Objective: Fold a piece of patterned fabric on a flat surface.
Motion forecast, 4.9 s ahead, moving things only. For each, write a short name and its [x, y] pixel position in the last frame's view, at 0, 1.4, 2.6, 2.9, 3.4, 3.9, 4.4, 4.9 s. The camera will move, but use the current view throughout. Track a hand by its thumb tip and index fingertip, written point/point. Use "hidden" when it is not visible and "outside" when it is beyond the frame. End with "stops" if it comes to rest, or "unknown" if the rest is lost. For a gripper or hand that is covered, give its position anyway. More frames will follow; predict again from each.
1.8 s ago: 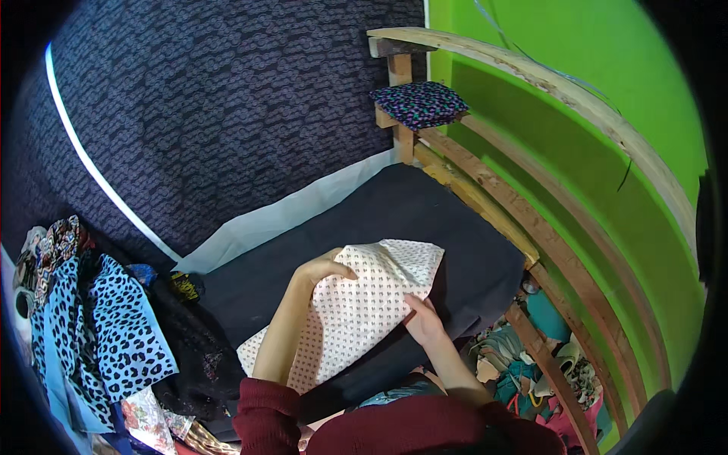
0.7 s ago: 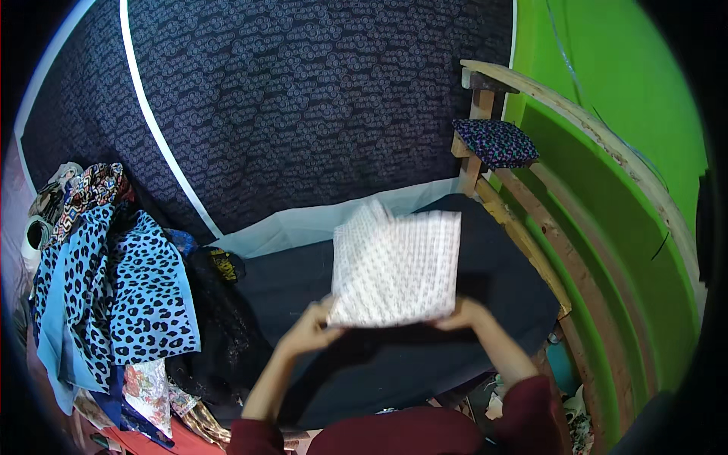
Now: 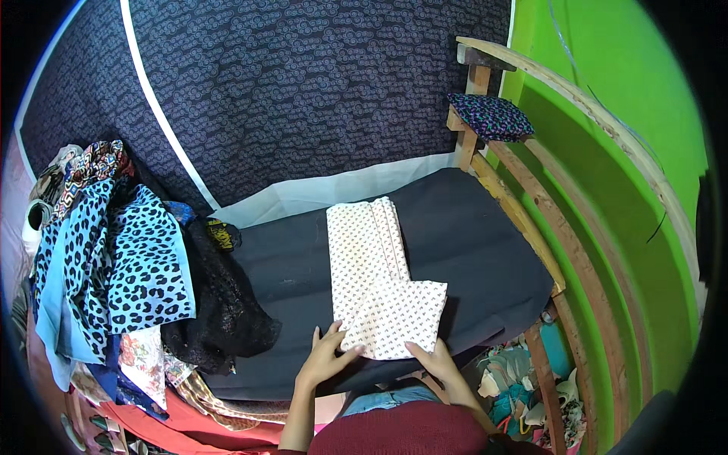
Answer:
cream patterned fabric: [378, 290] [317, 331] [316, 332] [314, 327] [321, 325] [320, 330] stops
left hand: [363, 357]/[353, 336] [271, 425]/[268, 410] [311, 428]/[270, 411] [307, 428]/[299, 418] [311, 434]/[305, 426] [305, 428]/[286, 417] [296, 430]/[269, 414] [280, 424]/[244, 406]
right hand: [406, 348]/[408, 334] [325, 399]/[292, 380] [390, 252]/[372, 246] [387, 243]/[376, 241] [401, 251]/[395, 248] [385, 259]/[374, 250] [327, 347]/[310, 330] [339, 373]/[320, 346]

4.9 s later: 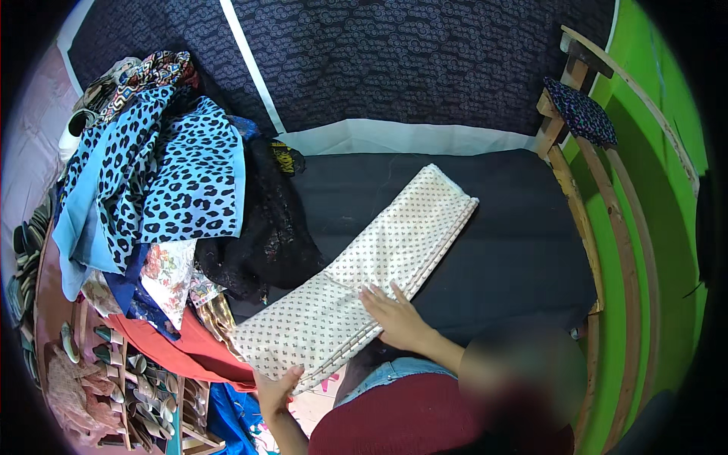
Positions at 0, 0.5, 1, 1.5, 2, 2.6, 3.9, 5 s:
cream patterned fabric: [366, 276] [365, 275] [413, 246] [413, 240] [416, 274] [411, 268] stops
left hand: [300, 368]/[266, 340] [324, 333]/[298, 293] [442, 203]/[428, 180] [366, 244]/[366, 242] [384, 315]/[375, 299] [381, 306]/[377, 290] [376, 347]/[376, 299] [433, 350]/[442, 334]
right hand: [374, 327]/[363, 294] [367, 331]/[356, 298] [401, 275]/[399, 264] [404, 275]/[411, 260] [431, 316]/[442, 287] [434, 292]/[447, 267] [455, 322]/[461, 286] [442, 346]/[450, 322]

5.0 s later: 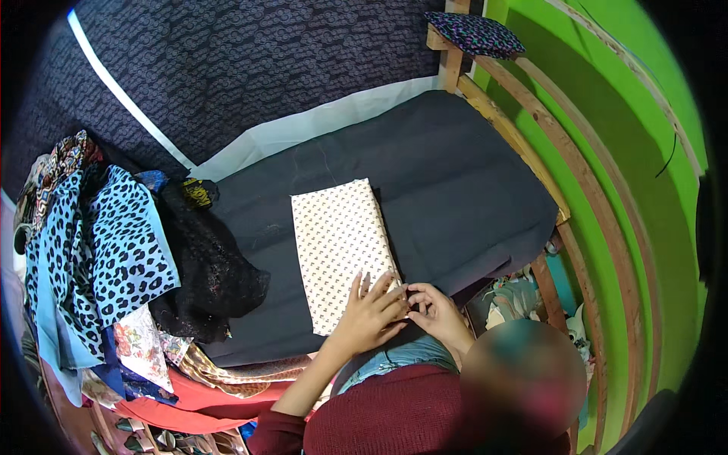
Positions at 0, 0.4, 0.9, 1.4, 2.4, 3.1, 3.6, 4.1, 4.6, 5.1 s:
left hand: [403, 322]/[404, 303] [398, 321]/[404, 307] [392, 318]/[399, 310] [397, 319]/[401, 278] [312, 328]/[302, 325] [330, 326]/[319, 323] [324, 328]/[317, 328] [328, 333]/[321, 327] [338, 334]/[328, 336] [325, 344]/[298, 321]
right hand: [411, 314]/[410, 288] [410, 313]/[409, 288] [399, 309]/[406, 291] [399, 321]/[403, 299] [399, 307]/[406, 294] [400, 305]/[408, 293] [401, 306]/[408, 288] [359, 280]/[355, 252] [310, 256]/[298, 227] [337, 226]/[324, 205]

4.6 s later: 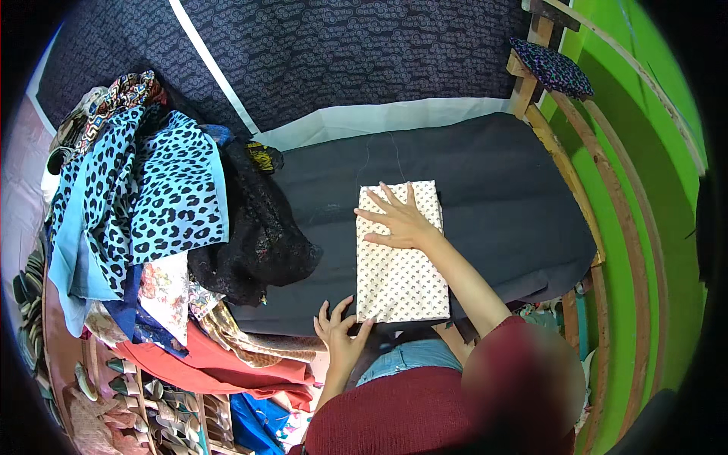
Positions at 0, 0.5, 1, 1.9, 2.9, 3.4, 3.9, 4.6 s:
cream patterned fabric: [400, 256] [400, 256] [400, 256] [400, 256] [400, 256] [403, 251] [404, 281] [406, 252]
left hand: [374, 322]/[362, 323] [360, 329]/[340, 301] [367, 325]/[374, 306] [418, 300]/[379, 263] [363, 279]/[361, 246] [369, 268]/[389, 251] [373, 306]/[392, 286] [368, 263]/[368, 267]
right hand: [367, 241]/[360, 212] [402, 218]/[393, 196] [431, 306]/[424, 274] [389, 230]/[381, 207] [457, 264]/[437, 240] [439, 256]/[418, 245] [455, 297]/[424, 282] [439, 279]/[446, 277]

